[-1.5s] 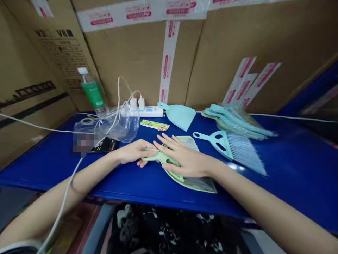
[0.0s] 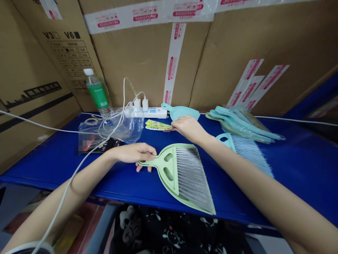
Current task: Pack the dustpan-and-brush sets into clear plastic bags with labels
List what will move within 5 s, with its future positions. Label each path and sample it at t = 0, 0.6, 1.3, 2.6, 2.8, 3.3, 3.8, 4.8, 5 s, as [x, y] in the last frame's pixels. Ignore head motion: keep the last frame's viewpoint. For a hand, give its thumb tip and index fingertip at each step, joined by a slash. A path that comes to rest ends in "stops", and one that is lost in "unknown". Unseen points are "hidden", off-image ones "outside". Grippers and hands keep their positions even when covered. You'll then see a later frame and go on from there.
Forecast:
green dustpan-and-brush set: [181, 174] [177, 162] [177, 161] [178, 162] [178, 162] [179, 151] [180, 150] [183, 140] [183, 138]
yellow printed label card: [160, 126] [184, 136] [190, 164] [190, 163] [190, 163] [192, 151] [192, 150] [195, 140] [195, 139]
clear plastic bag: [127, 126] [127, 126] [127, 126] [127, 126] [127, 126] [127, 126] [127, 126] [131, 124] [137, 124]
left hand: [160, 161]/[153, 166] [157, 154]/[153, 159] [157, 154]/[153, 159] [159, 155]/[152, 160] [159, 154]/[153, 159] [156, 146]/[155, 151] [158, 146]/[156, 152] [130, 139]/[135, 141] [137, 140]/[144, 139]
right hand: [172, 127]/[173, 130] [193, 141]/[189, 147] [194, 178]/[189, 177] [185, 145]/[180, 134] [187, 138]/[181, 137] [190, 127]/[183, 122] [184, 138]/[185, 131] [192, 129]/[191, 123] [194, 128]/[193, 122]

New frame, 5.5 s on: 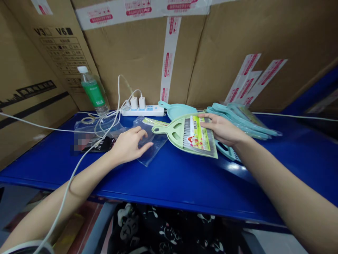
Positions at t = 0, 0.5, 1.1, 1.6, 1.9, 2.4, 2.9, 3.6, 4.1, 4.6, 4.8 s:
green dustpan-and-brush set: [186, 134] [190, 139] [173, 142] [170, 145] [175, 141] [171, 146] [166, 146] [164, 146] [156, 145] [154, 145] [154, 142]
yellow printed label card: [199, 133] [204, 138] [186, 142] [182, 146] [188, 141] [184, 145] [180, 146] [174, 145] [167, 145] stops
clear plastic bag: [148, 141] [144, 139] [141, 140] [148, 147] [147, 144] [159, 148] [158, 147] [160, 148] stops
left hand: [150, 142]/[146, 141] [141, 142]/[146, 136] [148, 143]/[151, 140] [154, 141]/[155, 142] [127, 131]/[126, 135] [138, 138]/[139, 142] [132, 136]/[134, 140] [129, 135]/[130, 139] [124, 133]/[123, 136] [132, 132]/[134, 132] [160, 166]/[164, 156]
right hand: [195, 123]/[195, 117] [197, 126]/[195, 121] [185, 131]/[185, 125] [180, 133]/[180, 128] [185, 130]/[185, 124] [180, 133]/[179, 127] [177, 139]/[176, 133] [177, 137]/[176, 131] [175, 145]/[174, 134] [184, 135]/[178, 125] [183, 135]/[176, 129]

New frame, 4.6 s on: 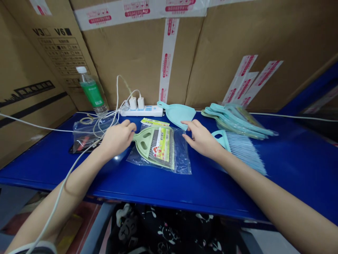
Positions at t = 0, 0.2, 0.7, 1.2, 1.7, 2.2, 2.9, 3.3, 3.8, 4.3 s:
green dustpan-and-brush set: [153, 145] [153, 141] [158, 144] [159, 144] [161, 144] [163, 145] [163, 146] [165, 148] [169, 148] [168, 147]
yellow printed label card: [162, 144] [163, 143] [167, 148] [166, 150] [165, 150] [165, 151] [165, 152] [167, 155] [170, 156] [171, 155]
clear plastic bag: [160, 148] [161, 148] [164, 152] [164, 154] [164, 154] [165, 155] [166, 156] [167, 157] stops
left hand: [131, 132]/[133, 132] [158, 166]/[162, 156] [155, 168]/[163, 174] [150, 165]/[156, 176] [137, 155]/[153, 163] [141, 155]/[156, 168] [142, 155]/[154, 172] [143, 156]/[154, 173] [145, 154]/[155, 170] [155, 171]/[163, 165]
right hand: [182, 135]/[177, 125] [181, 135]/[175, 128] [182, 135]/[177, 135] [186, 140]/[183, 142] [195, 152]/[193, 157] [184, 151]/[193, 150] [183, 157]/[192, 154] [185, 160]/[190, 155] [192, 165]/[195, 157] [186, 163]/[192, 157]

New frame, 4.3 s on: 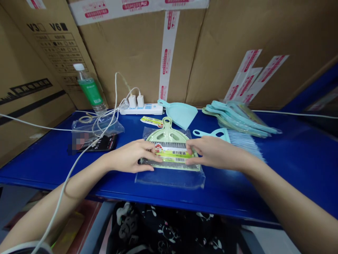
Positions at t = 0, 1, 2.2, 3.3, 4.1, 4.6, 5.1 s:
clear plastic bag: [170, 156] [169, 156] [169, 157] [169, 157] [169, 156] [168, 149] [169, 149]
left hand: [155, 170]/[163, 164] [154, 166]/[163, 171] [157, 170]/[166, 171] [157, 170]/[161, 174] [148, 174]/[154, 179] [155, 160]/[150, 167] [153, 156]/[151, 162]
right hand: [187, 163]/[192, 157] [186, 170]/[188, 158] [186, 168]/[191, 158] [172, 172]/[185, 162] [175, 175]/[176, 167] [174, 169]/[183, 172] [188, 166]/[189, 171]

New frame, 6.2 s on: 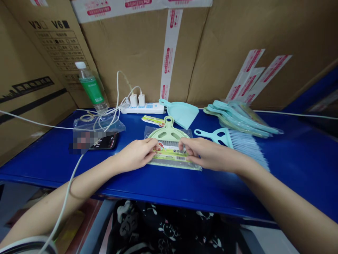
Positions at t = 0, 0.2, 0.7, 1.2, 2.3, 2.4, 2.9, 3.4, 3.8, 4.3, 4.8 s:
left hand: [154, 151]/[155, 154] [151, 150]/[156, 152] [152, 152]/[168, 156] [155, 154]/[169, 156] [135, 147]/[151, 155] [132, 147]/[149, 155] [139, 145]/[145, 155] [155, 151]/[160, 151] [151, 156]/[165, 155] [145, 151]/[156, 152] [139, 147]/[147, 153]
right hand: [189, 156]/[181, 154] [190, 156]/[181, 154] [198, 153]/[186, 151] [181, 161]/[169, 160] [206, 156]/[190, 161] [207, 155]/[192, 161] [201, 149]/[196, 160] [181, 152]/[173, 156] [180, 156]/[170, 158] [197, 154]/[186, 160] [204, 149]/[195, 155]

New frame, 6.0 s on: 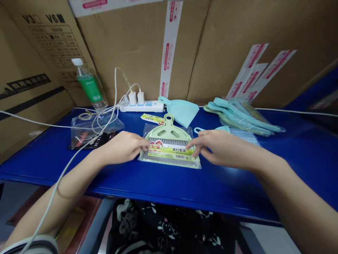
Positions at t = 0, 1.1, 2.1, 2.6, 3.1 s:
green dustpan-and-brush set: [170, 143] [169, 143] [169, 143] [169, 142] [166, 134]
yellow printed label card: [171, 151] [170, 151] [171, 150] [171, 149] [172, 136]
clear plastic bag: [170, 146] [169, 146] [169, 147] [170, 146] [169, 136]
left hand: [138, 147]/[147, 153] [144, 152]/[157, 152] [145, 136]/[145, 133] [145, 141]/[148, 139] [151, 150]/[154, 153]
right hand: [204, 147]/[185, 151] [191, 153]/[172, 156] [187, 143]/[190, 141] [186, 138]/[185, 133] [182, 128]/[178, 119]

